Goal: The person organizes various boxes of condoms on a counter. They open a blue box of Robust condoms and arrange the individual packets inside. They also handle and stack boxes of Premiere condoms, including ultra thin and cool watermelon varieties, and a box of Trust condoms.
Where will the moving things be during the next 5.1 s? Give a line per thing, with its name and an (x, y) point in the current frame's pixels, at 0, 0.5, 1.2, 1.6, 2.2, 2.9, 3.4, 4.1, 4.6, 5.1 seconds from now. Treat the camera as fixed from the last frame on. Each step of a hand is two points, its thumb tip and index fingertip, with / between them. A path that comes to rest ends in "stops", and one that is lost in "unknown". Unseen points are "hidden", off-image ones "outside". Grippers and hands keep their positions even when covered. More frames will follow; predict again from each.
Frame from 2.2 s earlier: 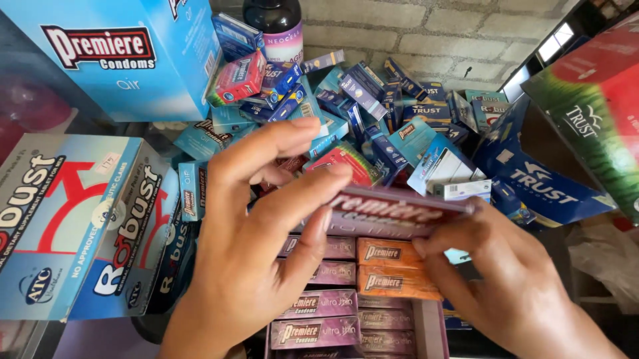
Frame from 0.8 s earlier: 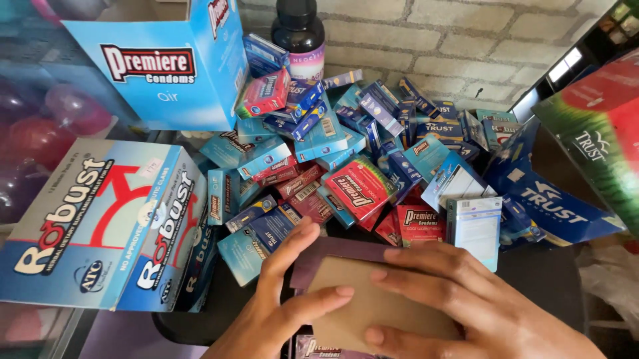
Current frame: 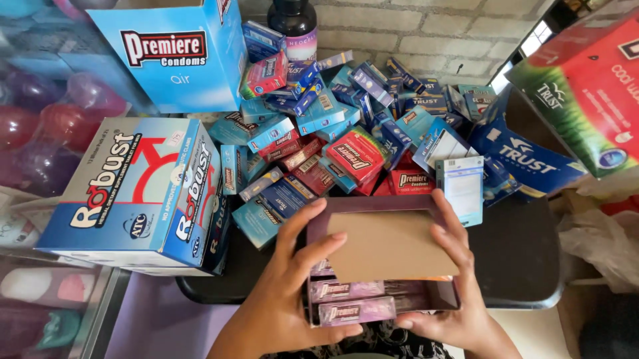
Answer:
purple Premiere ultra thin display box: (381, 264) (357, 306) (346, 300) (334, 284) (325, 241) (343, 192) (195, 127) (103, 107) (96, 112) (102, 113)
left hand: (359, 338)/(344, 241) (327, 337)/(319, 304) (316, 312)/(310, 284) (332, 291)/(313, 258) (342, 320)/(264, 241) (350, 356)/(218, 272) unknown
right hand: (398, 322)/(437, 228) (397, 358)/(422, 301) (396, 339)/(417, 275) (384, 331)/(409, 246) (369, 312)/(413, 229) (404, 287)/(438, 211) (340, 172)/(323, 58) (142, 38)/outside (138, 33)/outside (164, 47)/(170, 16)

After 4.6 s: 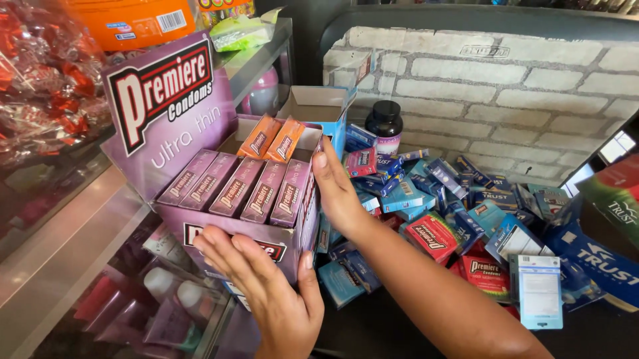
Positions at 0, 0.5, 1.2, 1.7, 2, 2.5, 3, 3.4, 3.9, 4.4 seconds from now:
purple Premiere ultra thin display box: (240, 184) (243, 185) (247, 201) stops
red Premiere cool watermelon display box: (617, 194) (617, 194) (617, 194) (617, 194) (617, 194) (617, 194) (617, 194) outside outside outside
left hand: (307, 253)/(237, 237) (310, 256)/(243, 237) (396, 295)/(363, 256) (495, 276)/(482, 216) (579, 279)/(580, 211) outside outside outside outside outside/(623, 172)
right hand: (318, 157)/(310, 131) (326, 162)/(323, 139) (410, 209)/(415, 165) (538, 238)/(549, 194) (631, 252)/outside outside outside outside outside outside

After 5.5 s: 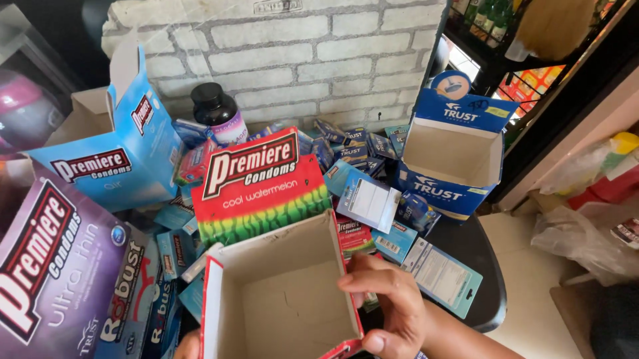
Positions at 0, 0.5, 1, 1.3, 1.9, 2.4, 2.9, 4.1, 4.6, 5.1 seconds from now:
red Premiere cool watermelon display box: (280, 279) (298, 299) (286, 284) (285, 283) (292, 287) stops
pair of dark blue Robust packets: (368, 201) (368, 201) (368, 201) (368, 201) (368, 201) (368, 201) (370, 200) (408, 187) (385, 196) (298, 235)
right hand: (372, 336)/(350, 279) outside/(343, 312) (336, 337)/(341, 286) (335, 334)/(341, 282) (386, 284)/(397, 234) (382, 223)/(386, 187) (384, 230)/(386, 183) (409, 204)/(423, 179) (405, 207)/(431, 196) (343, 236)/(364, 215)

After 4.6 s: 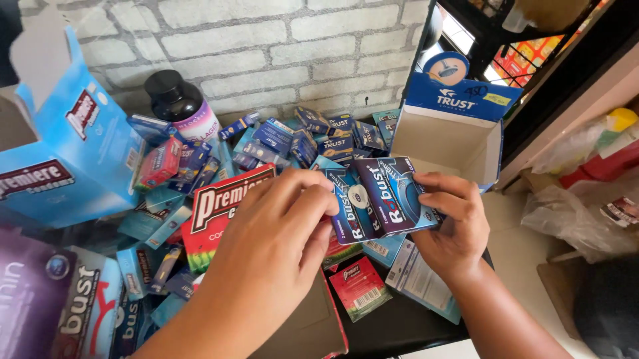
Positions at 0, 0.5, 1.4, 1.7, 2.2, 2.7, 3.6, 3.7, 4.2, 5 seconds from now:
pair of dark blue Robust packets: (379, 199) (286, 253) outside outside (131, 341) (142, 337) outside outside outside outside
left hand: (326, 230)/(328, 210) (229, 343)/(210, 290) outside outside outside outside/(161, 356) outside outside outside outside
right hand: (399, 206)/(429, 197) (334, 250)/(359, 230) (147, 350)/(104, 323) (115, 344)/(63, 326) (136, 342)/(87, 320) (135, 348)/(82, 324) outside/(148, 351) outside/(159, 349) outside/(164, 358) outside

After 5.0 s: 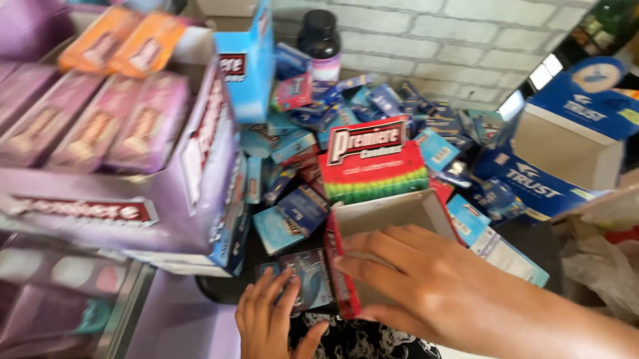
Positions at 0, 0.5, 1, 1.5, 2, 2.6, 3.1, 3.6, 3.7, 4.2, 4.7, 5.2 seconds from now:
purple Premiere ultra thin display box: (110, 140) (110, 140) (110, 140) (110, 140) (110, 140) (110, 140) (110, 140) (110, 140) (110, 140) (110, 140) (110, 140) (146, 117)
red Premiere cool watermelon display box: (389, 234) (389, 238) (407, 234) (453, 71) (412, 1) (430, 12) (415, 54) stops
left hand: (325, 322)/(294, 279) (366, 321)/(333, 272) (374, 314)/(343, 271) (420, 173)/(400, 111) (390, 62)/(367, 4) (403, 60)/(385, 1) (406, 80)/(377, 24) (412, 87)/(384, 16) (407, 91)/(377, 19) (355, 175)/(317, 97) (222, 237)/(74, 219) (208, 230)/(27, 203)
right hand: (371, 318)/(343, 266) (436, 313)/(436, 274) (473, 316)/(478, 304) (528, 157)/(553, 138) (453, 31)/(468, 8) (466, 32)/(484, 10) (434, 69)/(459, 18) (428, 79)/(456, 6) (420, 86)/(447, 13) (344, 144)/(351, 54) (242, 153)/(254, 47) (219, 148)/(228, 53)

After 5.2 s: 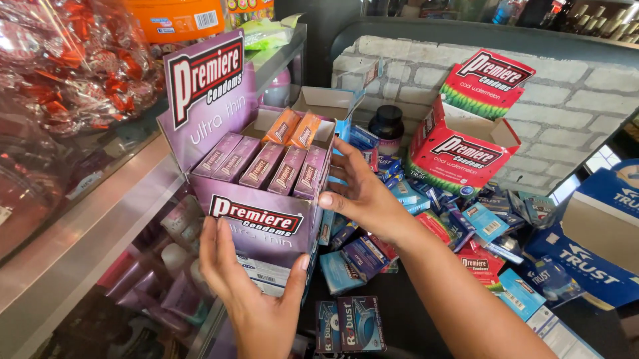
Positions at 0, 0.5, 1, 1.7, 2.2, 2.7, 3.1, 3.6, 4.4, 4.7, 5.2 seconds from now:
purple Premiere ultra thin display box: (260, 175) (269, 171) (419, 85) (525, 53) (510, 72) (500, 75) stops
blue and silver Robust box: (265, 271) (265, 271) (265, 271) (265, 271) (265, 271) (265, 271) (265, 271) (265, 271) (275, 231) (281, 224) (327, 181)
left hand: (304, 258)/(220, 223) (321, 253)/(254, 211) (428, 172)/(384, 113) (499, 72)/(490, 24) (492, 88)/(470, 49) (507, 99)/(483, 47) (414, 165)/(379, 111) (284, 268)/(237, 230) (293, 305)/(239, 273) (304, 304)/(251, 271) (353, 273)/(304, 231)
right hand: (321, 202)/(329, 140) (332, 209)/(347, 134) (457, 157)/(527, 78) (546, 91)/(615, 43) (528, 106)/(600, 58) (534, 112)/(631, 56) (430, 168)/(484, 102) (318, 224)/(326, 167) (298, 229)/(309, 182) (306, 228)/(320, 177) (371, 198)/(392, 146)

